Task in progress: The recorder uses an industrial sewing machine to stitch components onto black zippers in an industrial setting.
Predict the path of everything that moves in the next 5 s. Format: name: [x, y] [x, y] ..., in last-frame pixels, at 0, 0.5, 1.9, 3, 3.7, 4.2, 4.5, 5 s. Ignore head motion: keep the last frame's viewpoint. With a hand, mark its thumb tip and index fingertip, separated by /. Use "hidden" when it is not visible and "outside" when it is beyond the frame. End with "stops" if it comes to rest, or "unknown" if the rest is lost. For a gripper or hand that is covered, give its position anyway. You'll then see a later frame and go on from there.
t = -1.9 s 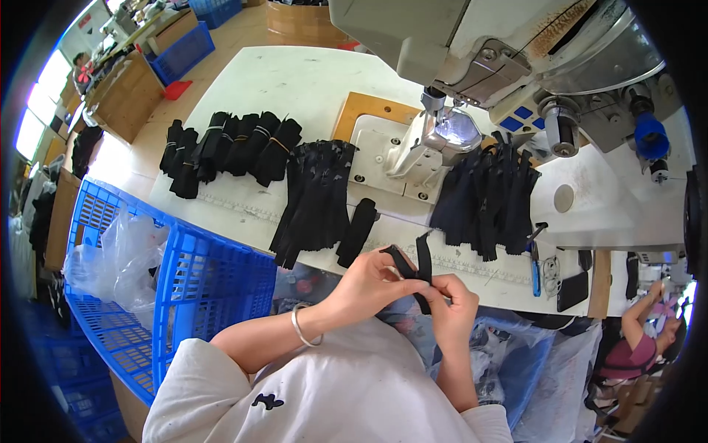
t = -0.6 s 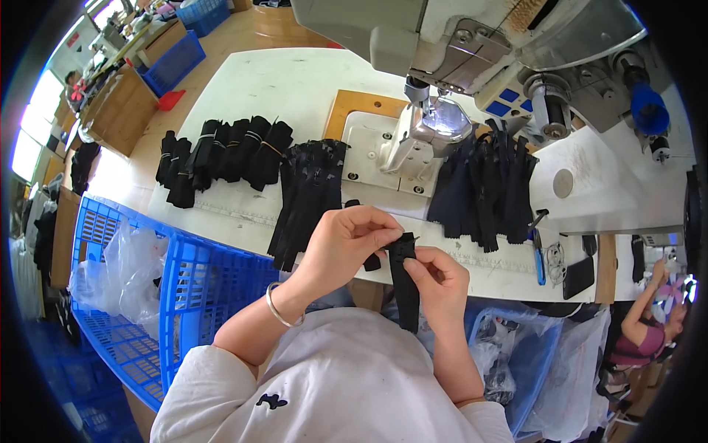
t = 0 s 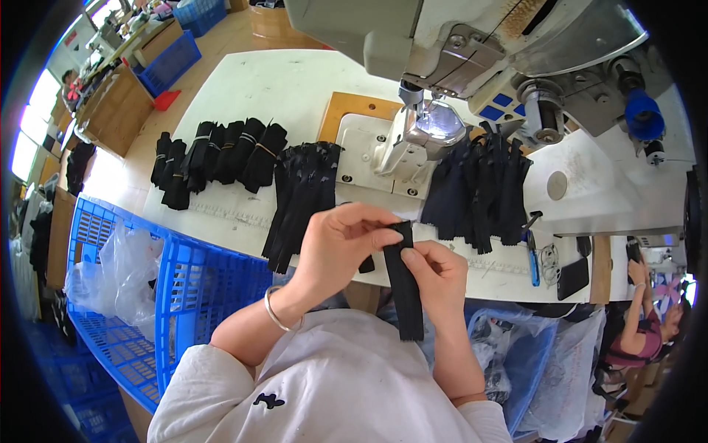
black zipper: [405, 281] [399, 198] [397, 186] [406, 131] [313, 209] hidden hidden hidden
black zipper: hidden hidden hidden hidden hidden hidden [438, 248] [388, 299]
left hand: [391, 236]/[393, 222] [400, 120]/[405, 123] [396, 173]/[391, 178] [397, 92]/[401, 93] [299, 228]/[292, 222] [304, 196]/[292, 185] [361, 241]/[352, 226] [378, 284]/[373, 271]
right hand: [404, 250]/[404, 250] [410, 155]/[410, 165] [400, 209]/[401, 211] [440, 201]/[438, 201] [476, 200]/[486, 198] [488, 202]/[498, 203] [429, 248]/[436, 255] [395, 307]/[405, 305]

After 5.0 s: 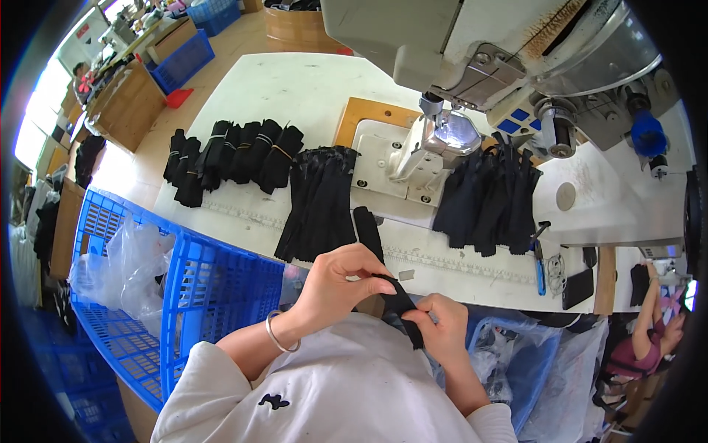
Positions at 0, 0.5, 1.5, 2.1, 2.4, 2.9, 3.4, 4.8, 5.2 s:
black zipper: [398, 301] [418, 286] [414, 278] [426, 285] [426, 280] [428, 256] [428, 249] [413, 197] [411, 190]
left hand: [390, 286]/[386, 273] [362, 221]/[358, 211] [403, 234]/[408, 227] [408, 244]/[412, 228] [410, 239]/[410, 225] [413, 212]/[411, 194] [412, 202]/[413, 185] [417, 118]/[422, 120] [409, 165]/[405, 167]
right hand: [405, 310]/[415, 308] [419, 274]/[421, 272] [416, 260]/[421, 252] [423, 251]/[426, 249] [426, 243]/[426, 243] [427, 223]/[425, 223] [427, 213]/[422, 214] [426, 158]/[426, 169] [416, 202]/[416, 199]

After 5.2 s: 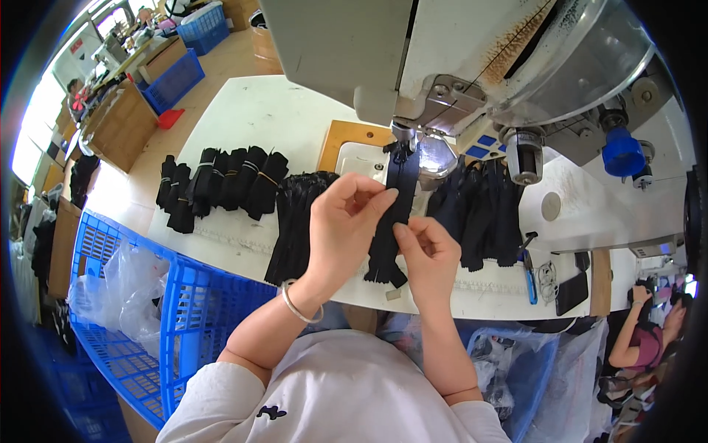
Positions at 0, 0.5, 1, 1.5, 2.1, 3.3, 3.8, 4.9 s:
black zipper: [393, 214] [397, 215] [399, 202] [407, 160] [320, 229] hidden hidden hidden
black zipper: hidden hidden hidden hidden hidden [505, 277] [409, 305] [419, 298]
left hand: [388, 191]/[385, 193] [390, 189]/[391, 193] [396, 165]/[396, 172] [396, 119]/[397, 122] [309, 224]/[302, 223] [488, 246]/[492, 233] [408, 307]/[400, 298] [406, 268]/[409, 259]
right hand: [398, 225]/[398, 222] [398, 236]/[397, 234] [403, 210]/[406, 218] [406, 232]/[407, 233] [506, 199]/[515, 180] [513, 263]/[507, 259] [414, 318]/[412, 315] [423, 285]/[423, 281]

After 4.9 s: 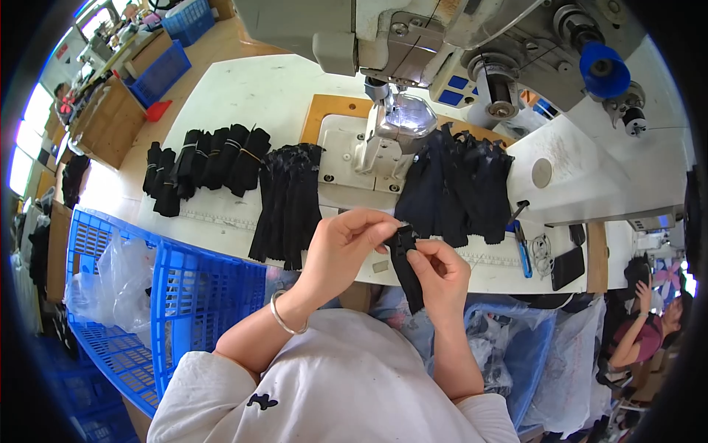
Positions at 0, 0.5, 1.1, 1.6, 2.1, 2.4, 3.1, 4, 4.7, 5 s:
black zipper: [406, 269] [404, 272] [385, 230] [380, 183] [382, 185] [375, 180] [377, 176] [400, 125] hidden hidden
left hand: [390, 237]/[392, 228] [391, 241]/[393, 224] [374, 170]/[373, 157] [376, 108]/[373, 114] [374, 111]/[373, 114] [379, 126]/[371, 121] [372, 154]/[369, 161] [379, 84]/[377, 89] [279, 180]/[271, 177] [319, 165]/[301, 175]
right hand: [409, 255]/[410, 250] [407, 252]/[409, 251] [387, 199]/[391, 201] [388, 139]/[388, 151] [389, 141]/[388, 152] [384, 172]/[384, 177] [380, 199]/[384, 203] [416, 192]/[409, 197] [334, 179]/[333, 174] [339, 177]/[342, 170]

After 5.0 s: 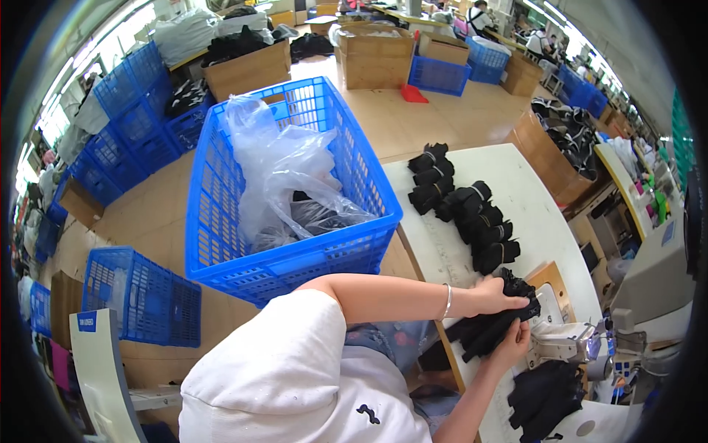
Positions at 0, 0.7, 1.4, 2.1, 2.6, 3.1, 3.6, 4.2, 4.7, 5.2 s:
bunch of black zippers: [498, 318] [497, 333] [520, 410] [507, 393] [501, 404] [490, 409] [494, 414] [511, 356] [490, 365] [480, 363]
thin white rubber band: hidden hidden hidden hidden outside outside [496, 432] [511, 359] [508, 394] hidden
left hand: [521, 303]/[497, 289] [501, 322]/[509, 299] [503, 402]/[512, 382] [494, 394]/[502, 390] [498, 402]/[498, 402] [480, 420]/[491, 415] [468, 421]/[489, 416] [512, 360]/[518, 351] [499, 370]/[499, 367] [466, 365]/[492, 364]
right hand: [515, 318]/[517, 315] [503, 320]/[530, 314] [516, 408]/[540, 406] [493, 399]/[532, 387] outside outside [510, 422]/[511, 425] [517, 422]/[532, 412] outside [467, 430]/[510, 381]

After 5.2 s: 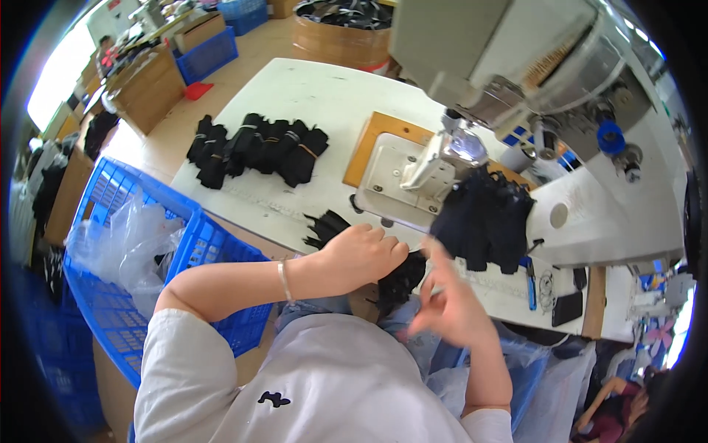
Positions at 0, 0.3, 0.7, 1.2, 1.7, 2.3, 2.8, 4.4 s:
bunch of black zippers: [371, 260] [351, 207] [327, 87] [340, 97] stops
banded bundle of black fabric strips: [199, 137] [199, 137] [199, 137] [199, 137] [201, 131] [393, 225] [414, 280] [420, 240]
left hand: [370, 268]/[392, 248] [386, 198]/[380, 175] [337, 72]/[327, 69] [204, 115]/[201, 113] [208, 133]/[194, 124] [387, 213]/[399, 191] [399, 296]/[416, 252] [408, 269]/[406, 223]
right hand: [409, 334]/[419, 250] [424, 269]/[430, 244] [428, 259]/[424, 253] [427, 258]/[424, 253] [426, 256]/[423, 252] [394, 240]/[406, 223] [413, 290]/[423, 288] [425, 265]/[433, 256]

